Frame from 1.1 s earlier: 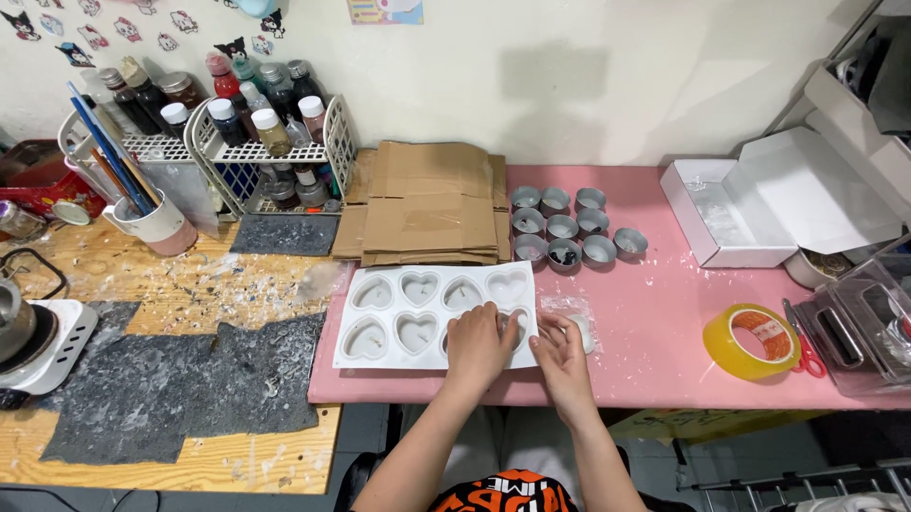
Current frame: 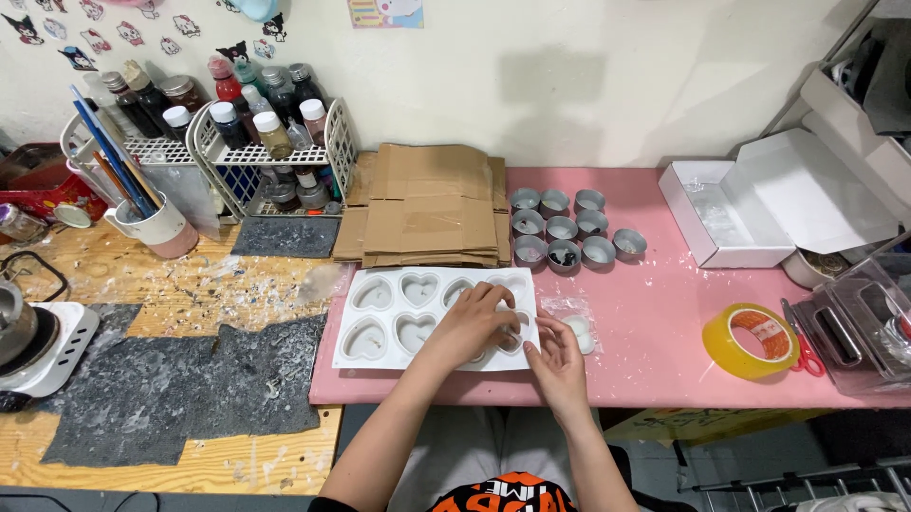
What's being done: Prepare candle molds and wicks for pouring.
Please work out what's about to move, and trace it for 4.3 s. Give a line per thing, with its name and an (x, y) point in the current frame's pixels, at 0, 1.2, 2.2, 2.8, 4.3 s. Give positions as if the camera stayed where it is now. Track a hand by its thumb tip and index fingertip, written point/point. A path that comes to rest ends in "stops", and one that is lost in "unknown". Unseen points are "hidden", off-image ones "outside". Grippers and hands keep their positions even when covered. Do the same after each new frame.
white heart-shaped candle: (508, 337) (532, 333) (538, 340) (539, 330) (527, 325)
left hand: (508, 342)/(515, 326) (531, 317)/(527, 314) (532, 398)/(535, 327) (533, 366)/(531, 326) (534, 347)/(538, 336)
right hand: (527, 347)/(538, 318) (538, 355)/(548, 319) (657, 313)/(659, 301) (706, 235)/(721, 224) (601, 311)/(602, 304)

